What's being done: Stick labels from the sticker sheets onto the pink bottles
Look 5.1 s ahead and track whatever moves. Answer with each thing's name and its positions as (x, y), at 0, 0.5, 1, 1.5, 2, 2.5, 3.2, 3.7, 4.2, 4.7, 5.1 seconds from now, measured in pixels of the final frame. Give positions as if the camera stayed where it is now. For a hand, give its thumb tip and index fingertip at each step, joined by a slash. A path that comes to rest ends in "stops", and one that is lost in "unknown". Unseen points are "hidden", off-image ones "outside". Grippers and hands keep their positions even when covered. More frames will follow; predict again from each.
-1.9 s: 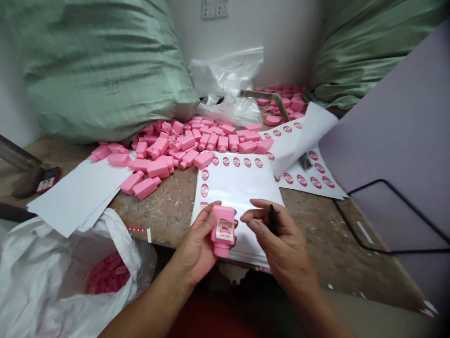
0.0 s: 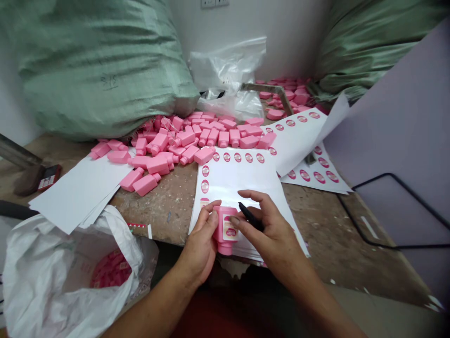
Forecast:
pink plastic bottle: (226, 230) (226, 228) (218, 222) (220, 225) (221, 223) (225, 232) (230, 236) (227, 236) (219, 233) (216, 232) (215, 236)
black tweezers: (250, 216) (248, 215) (264, 213) (255, 223) (254, 225) (257, 224) (255, 231) (269, 209) (238, 216) (240, 228) (249, 221)
pink and cream label: (231, 228) (231, 227) (222, 222) (222, 223) (225, 226) (226, 228) (226, 229) (226, 230) (220, 232) (216, 227) (216, 233)
left hand: (217, 208)/(221, 202) (218, 210)/(220, 202) (225, 218)/(212, 197) (232, 230)/(215, 201) (232, 232)/(216, 201) (238, 237)/(222, 208) (246, 241)/(230, 211) (237, 228)/(226, 210) (208, 206)/(217, 205) (208, 207)/(219, 207) (208, 213)/(217, 213)
right hand: (234, 216)/(237, 197) (234, 216)/(234, 197) (245, 212)/(246, 201) (244, 220)/(236, 219) (237, 221)/(237, 226) (247, 222)/(245, 221) (239, 227)/(239, 231) (248, 208)/(252, 199) (222, 214)/(220, 212) (219, 234)/(221, 210) (229, 221)/(222, 214)

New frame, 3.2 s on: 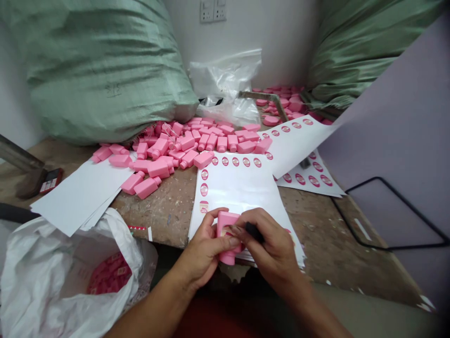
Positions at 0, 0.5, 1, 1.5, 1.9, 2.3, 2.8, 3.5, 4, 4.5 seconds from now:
pink plastic bottle: (228, 237) (225, 237) (218, 234) (215, 234) (214, 237) (199, 237) hidden hidden hidden hidden
pink plastic bottle: (147, 188) (147, 188) (147, 188) (147, 188) (147, 188) (147, 188) (147, 188) (174, 213) (207, 244) (208, 246)
black tweezers: (252, 231) (265, 211) (236, 218) (237, 230) (246, 222) (246, 226) (246, 218) (238, 220) (221, 216) (216, 219)
pink and cream label: (225, 230) (225, 230) (218, 233) (215, 229) (215, 234) (200, 233) hidden hidden hidden hidden
left hand: (243, 240)/(228, 213) (235, 228)/(224, 212) (207, 208)/(216, 208) (207, 209)/(218, 210) (207, 214)/(216, 215) (193, 214)/(199, 213) (132, 204)/(124, 188) (188, 208)/(180, 195) (208, 254)/(214, 239) (206, 253)/(214, 236)
right hand: (236, 227)/(237, 232) (245, 209)/(249, 201) (220, 216)/(219, 214) (218, 235)/(219, 212) (227, 222)/(220, 216) (227, 225)/(220, 218) (234, 215)/(229, 210) (233, 218)/(223, 210) (217, 215)/(212, 214) (215, 218)/(211, 217)

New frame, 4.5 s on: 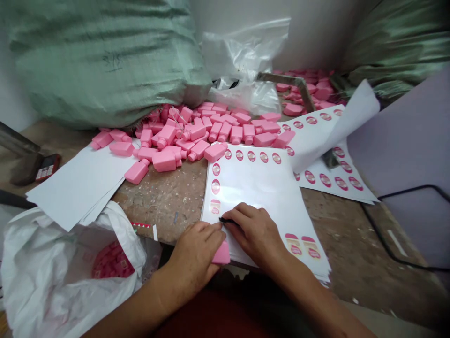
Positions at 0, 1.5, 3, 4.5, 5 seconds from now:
pink plastic bottle: (220, 252) (198, 235) (231, 248) (228, 245) (188, 255)
black tweezers: (229, 222) (236, 199) (268, 241) (281, 234) (257, 223)
pink and cream label: (215, 207) (216, 200) (239, 247) (230, 239) (189, 249)
left hand: (217, 259)/(227, 242) (214, 222)/(208, 214) (216, 215)/(233, 215) (235, 234)/(228, 215) (204, 274)/(188, 224)
right hand: (228, 221)/(223, 219) (226, 199)/(226, 201) (246, 239)/(250, 216) (255, 228)/(254, 209) (239, 223)/(237, 218)

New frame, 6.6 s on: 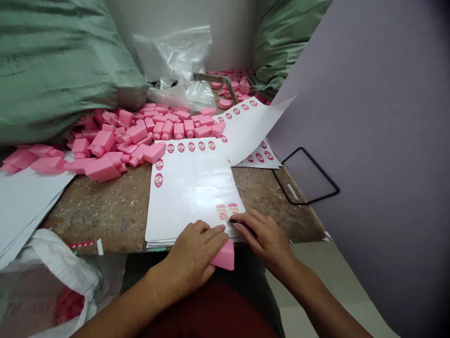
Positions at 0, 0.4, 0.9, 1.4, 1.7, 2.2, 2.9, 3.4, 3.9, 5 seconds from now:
pink plastic bottle: (222, 254) (221, 256) (221, 257) (219, 258) (214, 244) (181, 239) (182, 227) (182, 227) (179, 225) hidden
black tweezers: (240, 223) (236, 229) (235, 229) (234, 226) (249, 201) (228, 207) (206, 216) (205, 214) (202, 219) (238, 202)
pink and cream label: (222, 212) (222, 212) (222, 212) (222, 212) (234, 190) (208, 216) (187, 227) (187, 224) (185, 220) hidden
left hand: (208, 262)/(229, 240) (208, 263)/(227, 240) (208, 264)/(227, 240) (206, 265)/(225, 243) (216, 263)/(225, 230) (193, 250)/(198, 219) (168, 208)/(178, 198) (168, 208)/(178, 199) (183, 220)/(177, 201) (96, 180)/(88, 161)
right hand: (238, 222)/(231, 221) (233, 226)/(228, 226) (232, 226)/(227, 226) (233, 223)/(221, 220) (249, 203)/(236, 195) (211, 207)/(216, 211) (185, 219)/(192, 225) (185, 217)/(191, 223) (188, 215)/(192, 203) (219, 203)/(222, 195)

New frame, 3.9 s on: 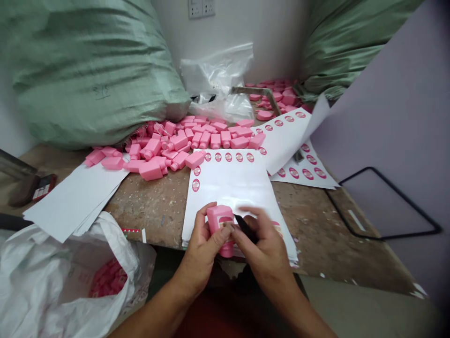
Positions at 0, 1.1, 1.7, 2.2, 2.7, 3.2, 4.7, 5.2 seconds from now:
pink plastic bottle: (150, 170) (151, 170) (164, 176) (266, 272) (265, 278) (264, 277) (261, 265) (235, 256)
black tweezers: (245, 228) (285, 219) (303, 247) (297, 257) (290, 256) (289, 255) hidden (286, 231)
pink and cream label: (288, 230) (288, 230) (288, 230) (288, 230) (288, 230) (288, 230) hidden (270, 235)
left hand: (226, 225)/(217, 206) (147, 178)/(143, 162) (154, 171)/(159, 165) (280, 290)/(293, 255) (274, 294)/(274, 266) (273, 297)/(275, 268) (284, 284)/(276, 257) (241, 240)/(247, 236)
right hand: (231, 222)/(234, 211) (264, 216)/(265, 208) (292, 241)/(283, 233) (289, 254)/(278, 245) (285, 252)/(280, 252) (284, 250)/(278, 250) unknown

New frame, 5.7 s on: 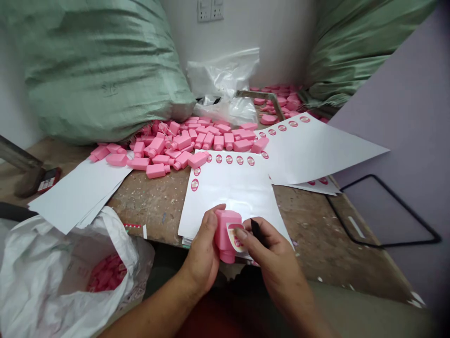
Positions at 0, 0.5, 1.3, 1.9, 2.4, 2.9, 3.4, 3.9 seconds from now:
pink plastic bottle: (228, 235) (226, 230) (223, 230) (224, 230) (228, 236) (126, 244) hidden hidden
black tweezers: (257, 232) (252, 227) (249, 224) (252, 227) (254, 226) (267, 222) (235, 240) (298, 217)
pink and cream label: (237, 238) (229, 231) (230, 228) (228, 228) (232, 236) (125, 241) hidden hidden
left hand: (212, 210)/(225, 207) (209, 210)/(217, 205) (214, 211)/(217, 204) (233, 236)/(221, 204) (241, 253)/(229, 209) (132, 234)/(133, 220) (180, 218)/(179, 204) (188, 207)/(184, 199)
right hand: (235, 228)/(239, 235) (231, 223)/(235, 230) (229, 220)/(234, 229) (234, 223)/(231, 227) (236, 221)/(235, 219) (250, 217)/(247, 217) (228, 238)/(223, 232) (282, 213)/(281, 213)

